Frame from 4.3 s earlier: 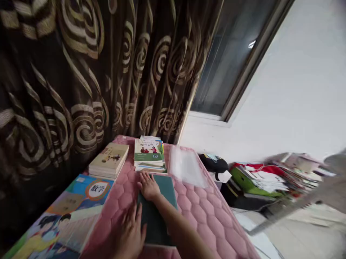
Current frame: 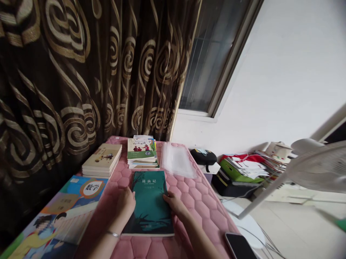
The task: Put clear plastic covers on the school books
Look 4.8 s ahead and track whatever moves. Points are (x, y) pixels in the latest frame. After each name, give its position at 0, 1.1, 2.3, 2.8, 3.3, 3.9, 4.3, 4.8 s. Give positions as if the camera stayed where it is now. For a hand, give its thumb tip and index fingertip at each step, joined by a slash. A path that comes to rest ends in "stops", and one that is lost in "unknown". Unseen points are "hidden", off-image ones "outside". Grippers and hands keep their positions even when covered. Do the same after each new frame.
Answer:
left hand: (131, 191)/(129, 192) (131, 191)/(129, 190) (144, 182)/(145, 173) (144, 180)/(145, 172) (143, 208)/(145, 193) (135, 212)/(139, 197) stops

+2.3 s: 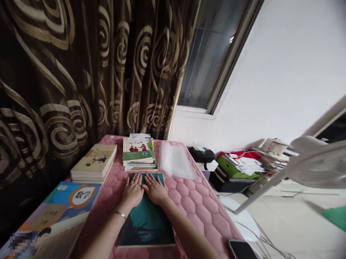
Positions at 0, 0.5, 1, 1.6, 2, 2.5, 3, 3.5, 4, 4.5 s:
left hand: (140, 186)/(142, 176) (140, 184)/(142, 175) (140, 217)/(142, 199) (131, 222)/(135, 204) (131, 221)/(134, 203) (129, 222)/(132, 204) (130, 222)/(132, 204) (129, 220)/(131, 205) (140, 233)/(145, 224) (124, 240)/(132, 230)
right hand: (143, 185)/(143, 177) (151, 183)/(151, 175) (151, 183)/(152, 175) (141, 225)/(144, 205) (158, 224)/(158, 206) (158, 225)/(158, 206) (158, 225)/(158, 207) (160, 228)/(159, 208) (150, 237)/(148, 225) (160, 244)/(158, 232)

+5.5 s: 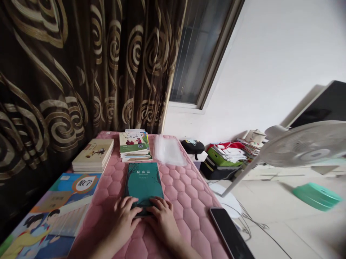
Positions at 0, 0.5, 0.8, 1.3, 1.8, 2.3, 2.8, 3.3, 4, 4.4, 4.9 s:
teal book in clear plastic cover: (143, 187) (143, 187) (144, 187) (145, 188) (141, 194) (146, 182) stops
left hand: (134, 215)/(142, 211) (120, 217)/(129, 212) (125, 220)/(133, 213) (133, 218)/(141, 212) (107, 202)/(116, 191) (117, 180)/(121, 176) (120, 194)/(119, 191) (116, 193)/(116, 198) (134, 198)/(141, 197) (138, 198)/(142, 199) (119, 199)/(123, 196)
right hand: (147, 215)/(145, 211) (165, 215)/(159, 211) (156, 191)/(153, 193) (145, 166)/(146, 165) (161, 178)/(164, 178) (167, 182)/(170, 186) (172, 189)/(168, 186) (172, 189)/(167, 186) (170, 189)/(166, 186) (146, 198)/(144, 196) (171, 198)/(166, 197)

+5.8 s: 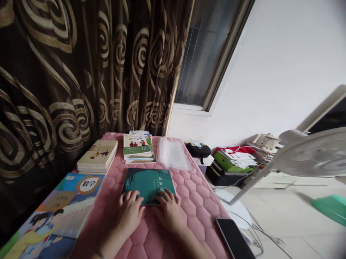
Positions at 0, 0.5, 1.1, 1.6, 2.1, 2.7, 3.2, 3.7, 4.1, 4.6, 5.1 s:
left hand: (138, 204)/(143, 201) (132, 203)/(137, 202) (118, 202)/(125, 202) (138, 215)/(138, 210) (141, 208)/(140, 206) (129, 183)/(131, 181) (130, 202)/(139, 202) (137, 215)/(145, 210) (124, 214)/(128, 212) (125, 214)/(130, 209) (132, 213)/(137, 212)
right hand: (157, 206)/(155, 200) (162, 202)/(161, 200) (178, 203)/(170, 200) (154, 174)/(152, 170) (155, 173)/(155, 173) (161, 185)/(162, 189) (162, 189)/(160, 186) (147, 215)/(146, 211) (168, 213)/(162, 212) (158, 218)/(155, 213) (153, 214)/(151, 211)

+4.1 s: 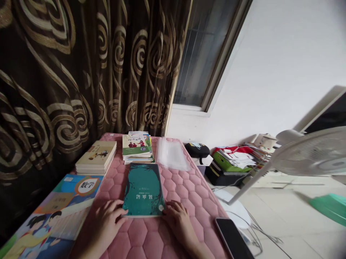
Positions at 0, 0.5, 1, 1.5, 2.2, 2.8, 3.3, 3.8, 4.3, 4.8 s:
teal book in clear plastic cover: (144, 187) (143, 188) (144, 188) (144, 187) (144, 188) (144, 189) (142, 195) (142, 208) (145, 185) (145, 186)
left hand: (123, 215)/(127, 213) (123, 215)/(129, 210) (130, 214)/(135, 213) (123, 215)/(129, 213) (124, 213)/(128, 212) (124, 221)/(127, 210) (113, 220)/(123, 208) unknown
right hand: (167, 214)/(161, 212) (157, 219)/(154, 214) (152, 215)/(150, 212) (164, 214)/(157, 211) (162, 215)/(158, 212) (151, 172)/(151, 169) (149, 168)/(152, 166) (167, 191)/(171, 197) (169, 187)/(171, 194) (169, 187)/(171, 194)

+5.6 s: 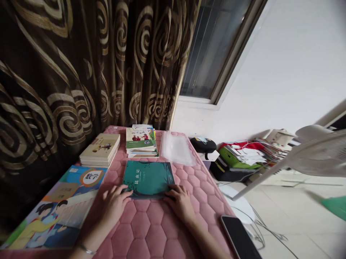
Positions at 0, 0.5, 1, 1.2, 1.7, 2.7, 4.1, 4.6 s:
left hand: (127, 197)/(133, 193) (119, 197)/(128, 194) (144, 196)/(147, 196) (139, 196)/(144, 194) (122, 195)/(130, 192) (135, 197)/(134, 198) (134, 181)/(136, 177) (134, 172)/(136, 177)
right hand: (165, 197)/(164, 195) (176, 197)/(169, 194) (150, 197)/(153, 194) (154, 198)/(154, 193) (177, 197)/(170, 192) (153, 170)/(158, 167) (162, 176)/(164, 184) unknown

